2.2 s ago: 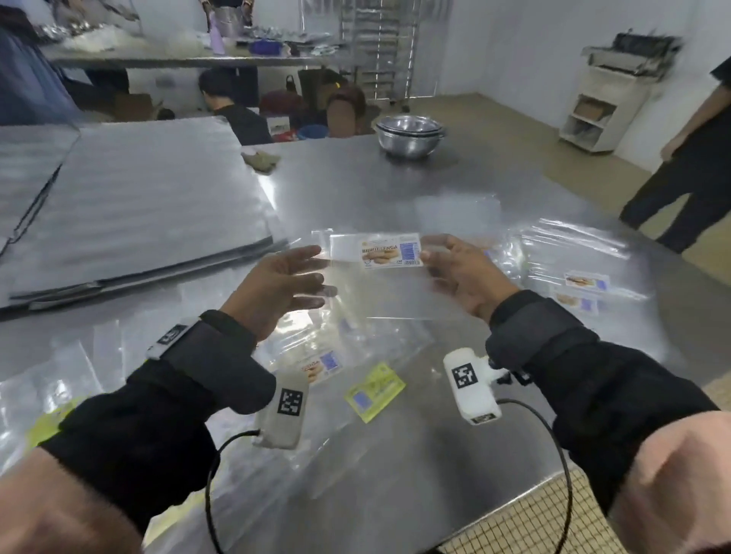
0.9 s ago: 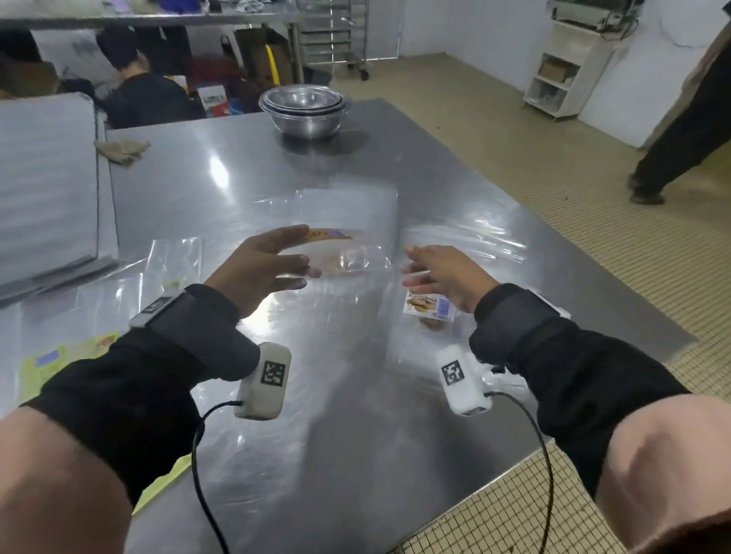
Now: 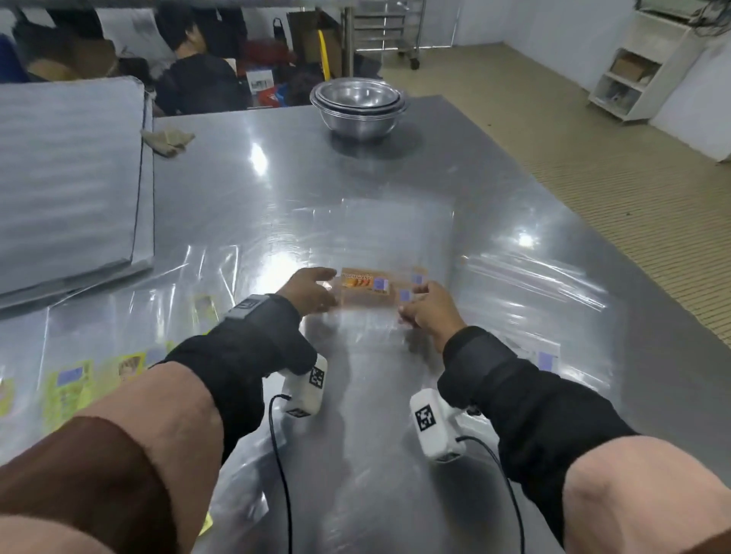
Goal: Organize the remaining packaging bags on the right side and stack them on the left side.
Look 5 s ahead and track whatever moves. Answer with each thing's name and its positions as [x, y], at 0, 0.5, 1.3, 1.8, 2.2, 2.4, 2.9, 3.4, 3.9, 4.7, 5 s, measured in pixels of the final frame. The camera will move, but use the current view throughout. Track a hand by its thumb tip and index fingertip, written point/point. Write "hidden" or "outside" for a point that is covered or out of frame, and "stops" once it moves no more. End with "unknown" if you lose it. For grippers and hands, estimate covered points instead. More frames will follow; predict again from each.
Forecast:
clear bag with orange label: [370, 291] [379, 269] stops
clear bag with white label: hidden hidden outside outside outside outside outside outside outside [128, 449] [240, 384]
clear bag with white label: [125, 474] [125, 474] [125, 474] [125, 474] [125, 474] [125, 474] [125, 474] [125, 474] [134, 475] [183, 457] [260, 420]
left hand: [334, 304]/[335, 275] [329, 313]/[313, 283] [78, 511]/[68, 456] outside outside outside outside outside outside [131, 504]/[135, 449] [173, 470]/[146, 410]
right hand: [403, 313]/[410, 294] [388, 321]/[415, 287] [149, 505]/[170, 414] [87, 540]/[126, 457] outside outside outside [44, 477]/[91, 396] [89, 477]/[141, 382] [135, 415]/[161, 416] [263, 375]/[253, 364]

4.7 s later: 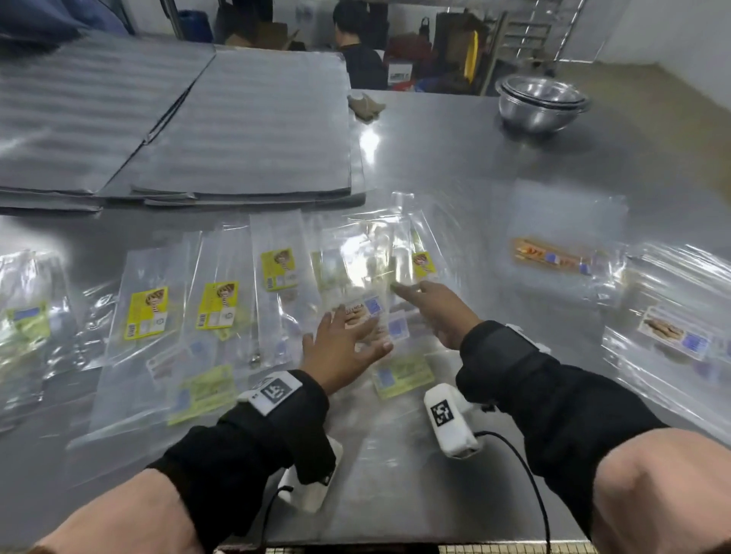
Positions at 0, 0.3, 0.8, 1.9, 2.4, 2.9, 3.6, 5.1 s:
clear bag with white label: [360, 318] [437, 299] [648, 289] [640, 303] [640, 303] hidden hidden hidden
clear bag with white label: [392, 337] [446, 330] [637, 322] [640, 338] [640, 338] hidden hidden hidden
clear bag with yellow cartoon label: [281, 280] [281, 280] [281, 280] [281, 280] [281, 280] [293, 243] [212, 269] outside
clear bag with yellow cartoon label: [145, 322] [145, 322] [145, 322] [145, 322] [145, 322] [145, 322] [145, 332] outside
clear bag with yellow cartoon label: [217, 314] [217, 314] [217, 314] [217, 314] [217, 314] [217, 314] [162, 327] outside
left hand: [387, 344]/[376, 315] [408, 334]/[386, 291] [480, 330]/[455, 289] [353, 333]/[331, 303] [306, 336]/[285, 310] [230, 352]/[192, 323] [151, 366]/[145, 368] outside
right hand: [391, 288]/[396, 298] [479, 288]/[470, 279] [702, 295]/[694, 280] [417, 307]/[418, 285] [317, 317]/[344, 284] [319, 283]/[316, 266] [246, 314]/[235, 290] outside

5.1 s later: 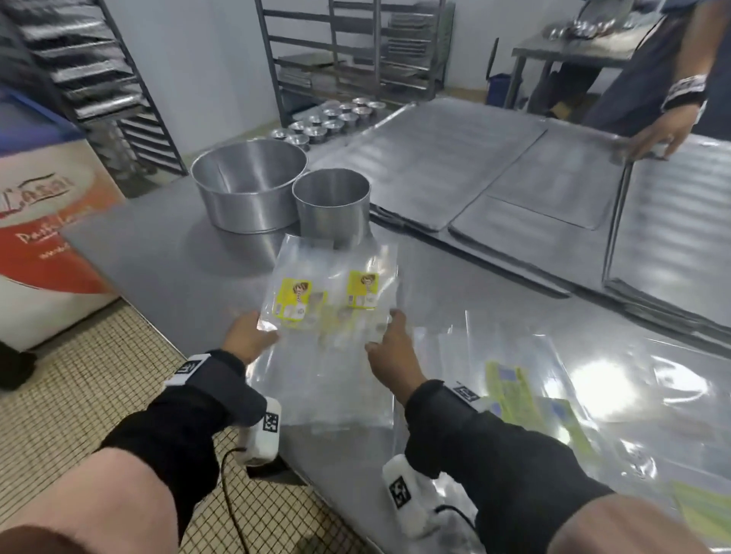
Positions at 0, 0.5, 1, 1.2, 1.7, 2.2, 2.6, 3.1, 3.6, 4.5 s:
clear bag with green label: hidden hidden outside outside outside outside outside outside outside [597, 445]
clear bag with green label: outside outside outside outside outside outside outside outside outside [521, 442]
left hand: [286, 334]/[275, 333] [289, 332]/[274, 323] [484, 390]/[454, 343] [664, 496]/[603, 422] outside outside outside outside outside [490, 453]/[474, 393]
right hand: [374, 346]/[386, 312] [373, 353]/[391, 316] [566, 447]/[578, 389] [730, 540]/outside outside outside outside outside outside [597, 469]/[603, 443]

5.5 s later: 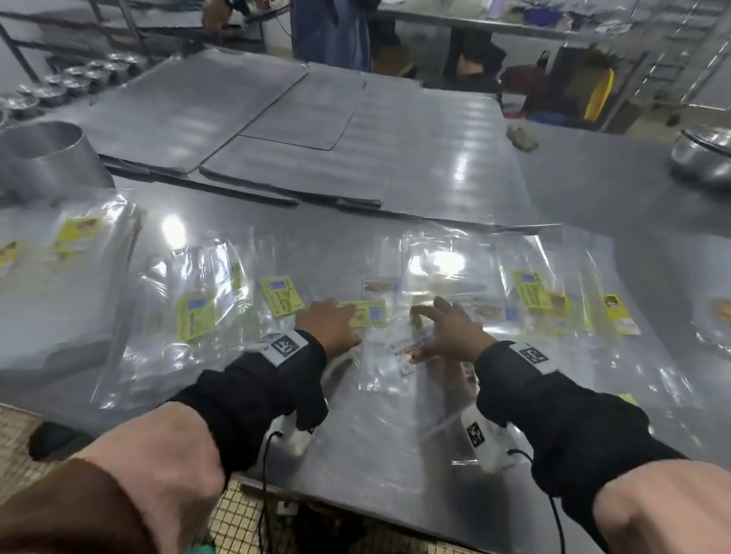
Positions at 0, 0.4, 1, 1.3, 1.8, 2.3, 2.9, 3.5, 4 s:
clear bag with green label: [363, 314] [363, 314] [361, 313] [366, 301] [214, 270] [204, 290] stops
clear bag with green label: [531, 290] [531, 290] [531, 290] [531, 290] [531, 290] [531, 290] [531, 290] [533, 292] [500, 319]
bunch of clear bags with white labels: [409, 352] [409, 352] [409, 352] [409, 352] [409, 352] [409, 352] [463, 362] [495, 368] [501, 372]
left hand: [359, 334]/[353, 311] [319, 323]/[303, 309] [339, 326]/[320, 295] [349, 290]/[334, 281] [198, 270]/[201, 244] [211, 310]/[188, 309] [445, 335]/[430, 307] [487, 337]/[485, 348] [492, 330]/[479, 324]
right hand: [409, 360]/[411, 308] [417, 352]/[416, 307] [425, 346]/[418, 306] [424, 344]/[418, 303] [396, 330]/[406, 289] [387, 330]/[402, 293] [492, 352]/[507, 308] [516, 327]/[510, 308] [508, 363]/[486, 341]

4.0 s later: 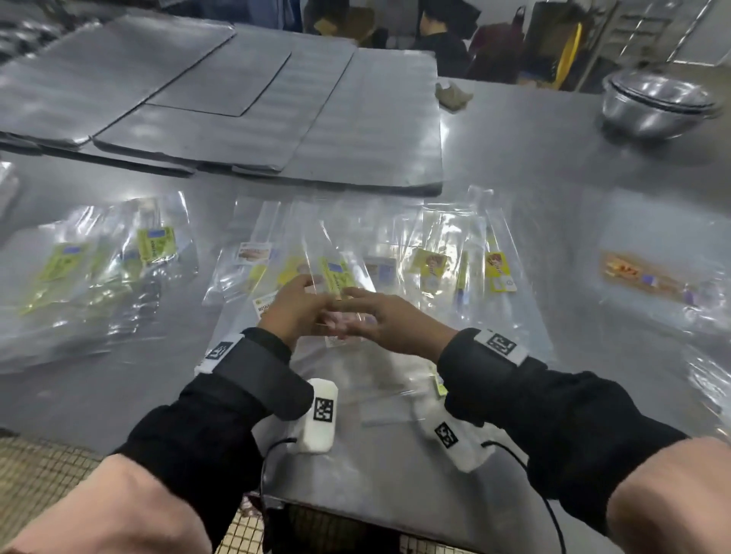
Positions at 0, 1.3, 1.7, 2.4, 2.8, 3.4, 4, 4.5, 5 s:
clear bag with green label: [337, 278] [209, 280] stops
bunch of clear bags with white labels: [337, 331] [296, 308] [279, 296] [218, 313] [212, 321] [217, 328] [248, 315] [256, 317] [237, 321]
left hand: [338, 289]/[335, 285] [266, 290]/[282, 328] [234, 247]/[293, 287] [165, 291]/[175, 280] [162, 302]/[179, 287] [175, 270]/[204, 290] [220, 303]/[226, 275] [240, 291]/[247, 292] [201, 325]/[206, 296]
right hand: [341, 321]/[331, 302] [328, 304]/[332, 283] [311, 276]/[312, 253] [294, 330]/[291, 290] [308, 332]/[302, 289] [215, 335]/[223, 295] [357, 289]/[356, 263] [239, 312]/[251, 277] [339, 310]/[334, 279]

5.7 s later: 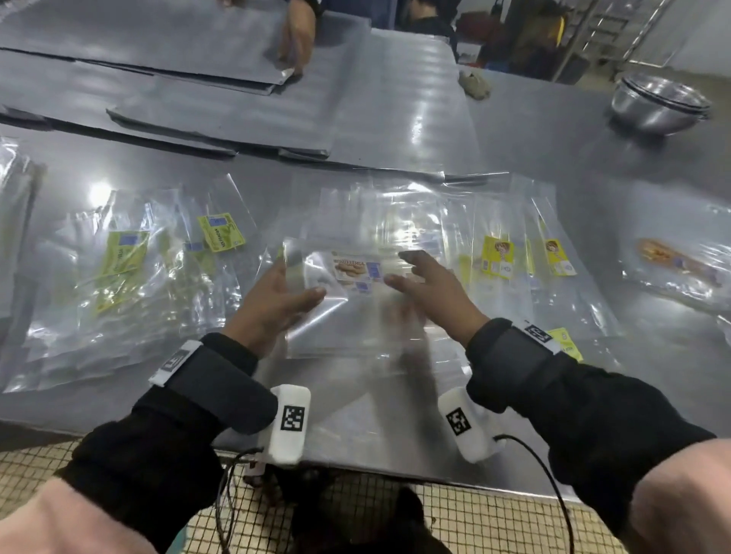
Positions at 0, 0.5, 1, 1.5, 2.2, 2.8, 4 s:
bunch of clear bags with white labels: [352, 297] [458, 243] outside outside outside stops
clear bag with yellow cartoon label: [497, 258] [497, 258] [497, 258] [497, 258] [497, 258] [497, 258] [527, 252]
clear bag with orange label: hidden [412, 293] [412, 293] [412, 293] [412, 293] [412, 293] [437, 295]
left hand: [325, 295]/[321, 256] [474, 235]/[455, 184] outside outside [715, 349]/[698, 308] [492, 310]/[473, 274] [456, 297]/[458, 293]
right hand: [386, 272]/[398, 252] [523, 246]/[513, 231] outside outside outside [538, 320]/[545, 274] [555, 273]/[551, 262]

